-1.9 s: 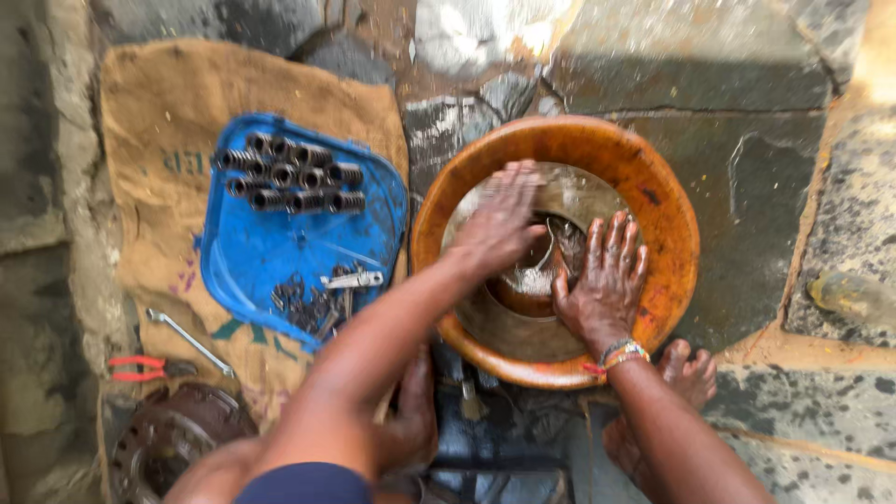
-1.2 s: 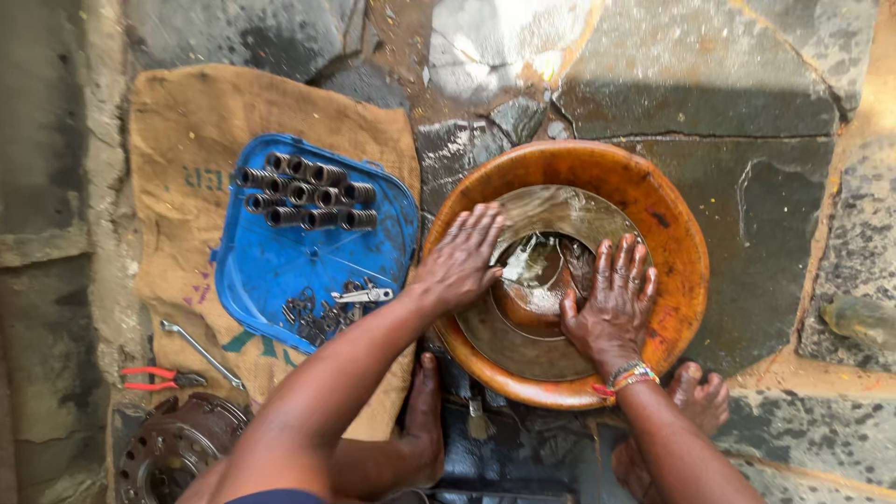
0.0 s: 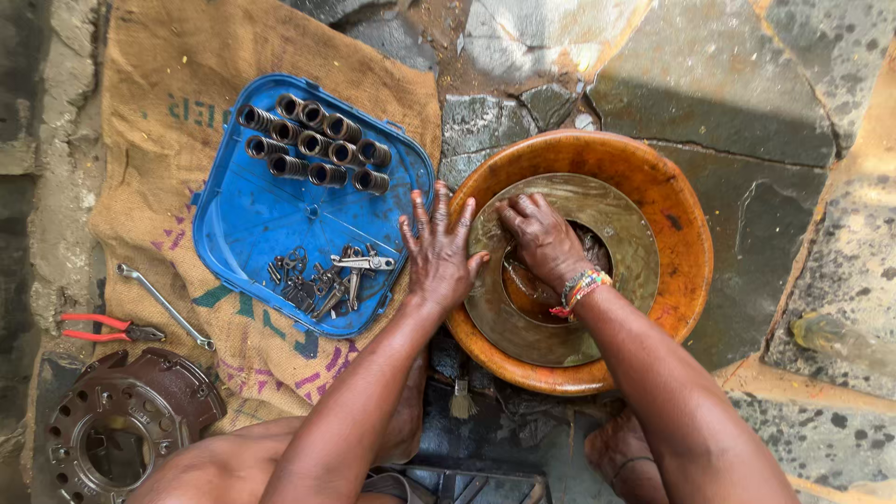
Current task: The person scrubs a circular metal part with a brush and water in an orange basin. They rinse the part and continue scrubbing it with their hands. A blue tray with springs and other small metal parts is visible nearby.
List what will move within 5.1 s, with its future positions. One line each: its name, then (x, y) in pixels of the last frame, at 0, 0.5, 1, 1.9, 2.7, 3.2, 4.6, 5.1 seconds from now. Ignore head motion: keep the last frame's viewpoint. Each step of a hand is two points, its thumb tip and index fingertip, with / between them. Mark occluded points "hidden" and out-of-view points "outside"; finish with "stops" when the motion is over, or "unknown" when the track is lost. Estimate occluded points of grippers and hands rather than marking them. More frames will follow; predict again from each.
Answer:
small dark scrubbing pad: (501, 213) hidden hidden hidden (604, 207) hidden (603, 342) hidden
left hand: (484, 259)/(468, 200) (473, 309)/(471, 202) (475, 308)/(474, 201) (478, 309)/(473, 201) (477, 308)/(474, 200) (479, 305)/(475, 197) (482, 307)/(479, 202) (486, 307)/(483, 202)
right hand: (518, 231)/(498, 207) (556, 201)/(559, 193) (517, 201)/(515, 189) (531, 194)/(523, 195) (603, 219)/(600, 211) (622, 284)/(623, 263) (622, 361)/(610, 337) (626, 349)/(613, 335)

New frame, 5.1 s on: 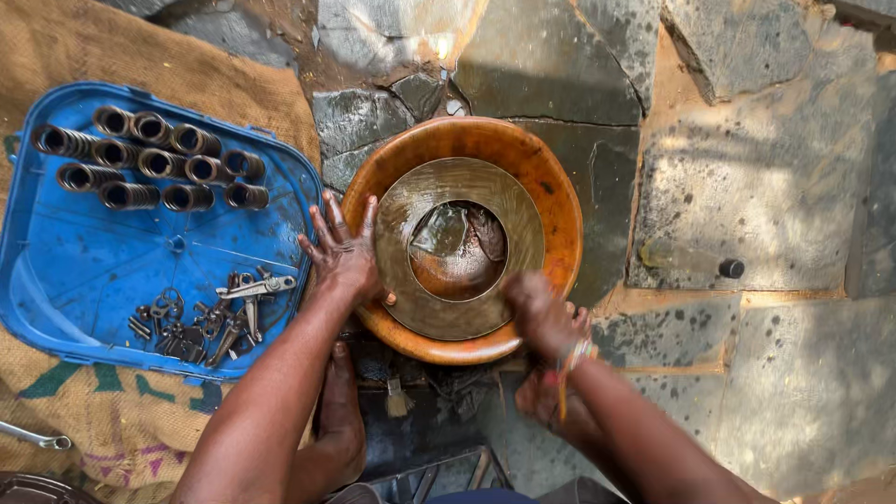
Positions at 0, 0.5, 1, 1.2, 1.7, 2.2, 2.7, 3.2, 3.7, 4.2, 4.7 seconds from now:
small dark scrubbing pad: hidden hidden hidden (490, 322) (427, 311) hidden hidden hidden hidden hidden hidden
left hand: (395, 299)/(367, 195) (392, 292)/(366, 189) (396, 303)/(370, 196) (394, 301)/(368, 194) (399, 295)/(373, 191) (393, 294)/(370, 187) (394, 292)/(373, 191) (390, 280)/(371, 195) (391, 283)/(373, 201) (359, 282)/(375, 201) (370, 281)/(379, 198)
right hand: (522, 300)/(509, 292) (532, 251)/(526, 246) (526, 235)/(523, 228) (518, 301)/(508, 290) (437, 327)/(429, 319) (425, 331)/(421, 325) (436, 333)/(429, 327) (453, 338)/(448, 331) (447, 340)/(445, 333) (433, 326)/(433, 325) (407, 268)/(400, 269)

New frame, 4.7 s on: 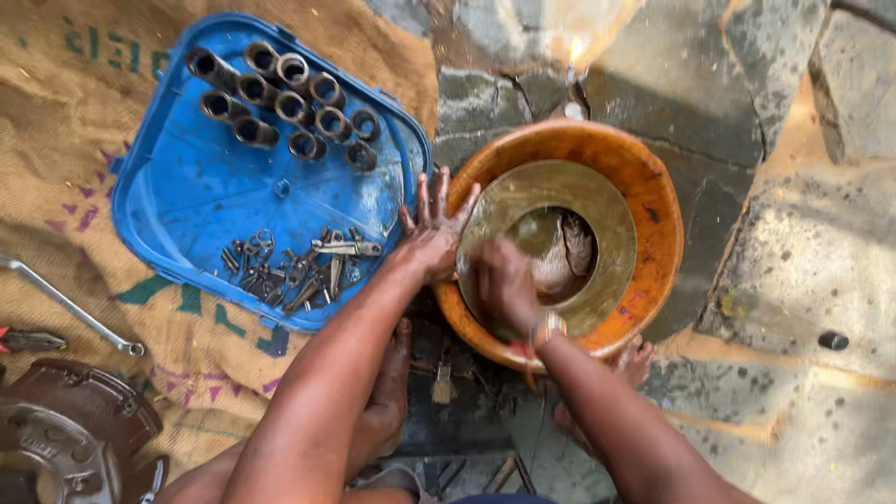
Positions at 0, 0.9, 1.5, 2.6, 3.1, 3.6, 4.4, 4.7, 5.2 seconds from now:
left hand: (447, 258)/(481, 179) (451, 279)/(471, 182) (450, 276)/(472, 178) (446, 277)/(466, 179) (446, 276)/(461, 177) (448, 275)/(464, 176) (448, 284)/(459, 183) (449, 292)/(467, 186) (449, 296)/(466, 190)
right hand: (484, 255)/(476, 254) (521, 200)/(509, 206) (518, 219)/(502, 216) (530, 216)/(522, 211) (520, 201)/(517, 185) (530, 183)/(526, 175) (465, 253)/(463, 244) (457, 268)/(452, 258) (487, 225)/(481, 218)

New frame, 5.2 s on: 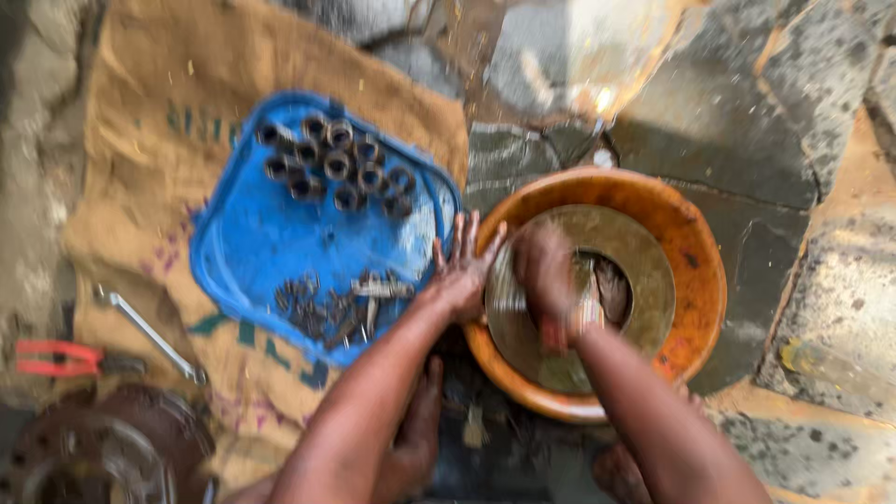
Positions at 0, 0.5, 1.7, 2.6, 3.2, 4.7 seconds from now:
left hand: (484, 326)/(501, 226) (484, 314)/(506, 216) (478, 300)/(504, 203) (501, 313)/(518, 213) (506, 309)/(523, 204) (493, 318)/(515, 213)
right hand: (522, 259)/(517, 253) (511, 291)/(505, 276) (517, 326)/(513, 313) (535, 347)/(523, 338) (646, 347)/(642, 337) (642, 270)/(639, 265)

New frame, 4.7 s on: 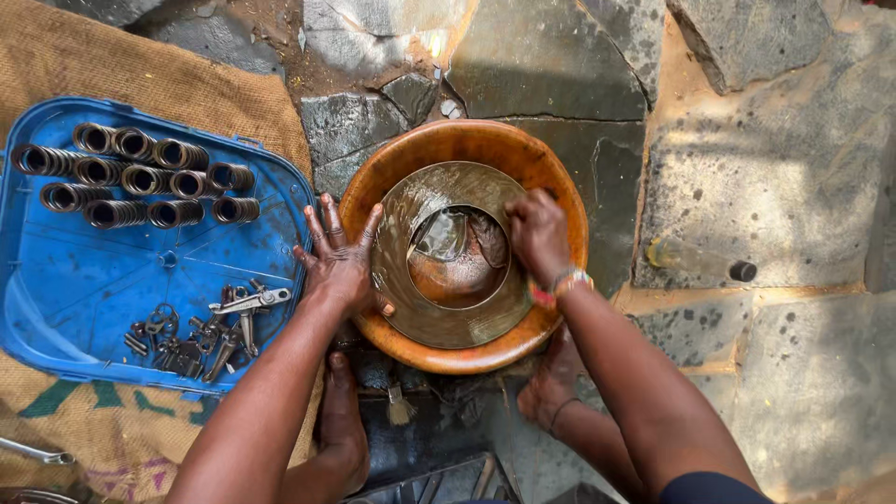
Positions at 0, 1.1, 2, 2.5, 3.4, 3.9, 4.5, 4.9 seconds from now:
left hand: (391, 315)/(376, 203) (388, 323)/(370, 210) (505, 219)/(476, 182) (513, 223)/(503, 204) (502, 219)/(505, 211) (494, 221)/(516, 203) (509, 250)/(522, 238) (508, 233)/(520, 222)
right hand: (518, 219)/(513, 216) (534, 230)/(529, 225) (542, 238)/(582, 216) (544, 231)/(567, 216) stops

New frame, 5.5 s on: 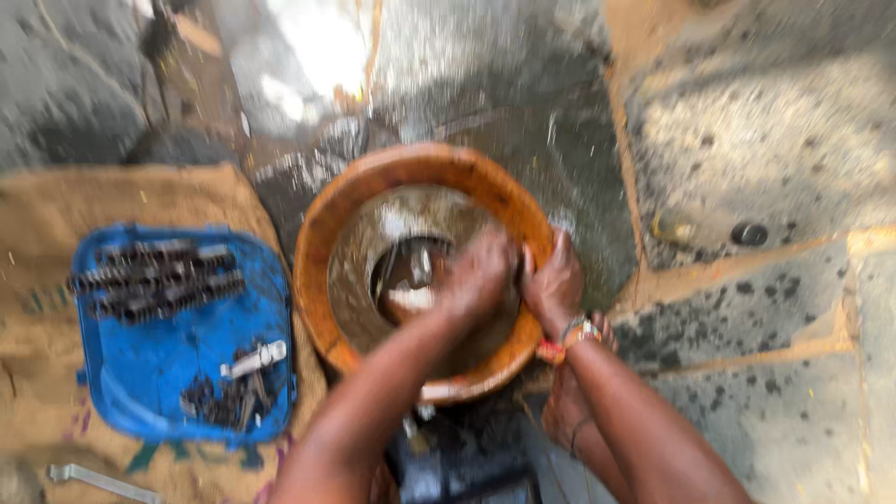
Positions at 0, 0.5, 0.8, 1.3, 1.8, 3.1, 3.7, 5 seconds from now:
small dark scrubbing pad: hidden hidden hidden hidden hidden (374, 318) (429, 350) (388, 171)
left hand: (504, 259)/(517, 247) (485, 269)/(497, 263) (492, 269)/(501, 261) (448, 223)/(458, 214) (464, 216)/(468, 212) (353, 284)/(362, 266) (412, 331)/(415, 329) (181, 409)/(136, 339)
right hand: (528, 241)/(551, 222) (527, 249)/(549, 231) (527, 248)/(550, 228) (527, 250)/(551, 229) (525, 246)/(549, 226) (535, 243)/(561, 224) (429, 326)/(421, 312) (391, 171)/(385, 167)

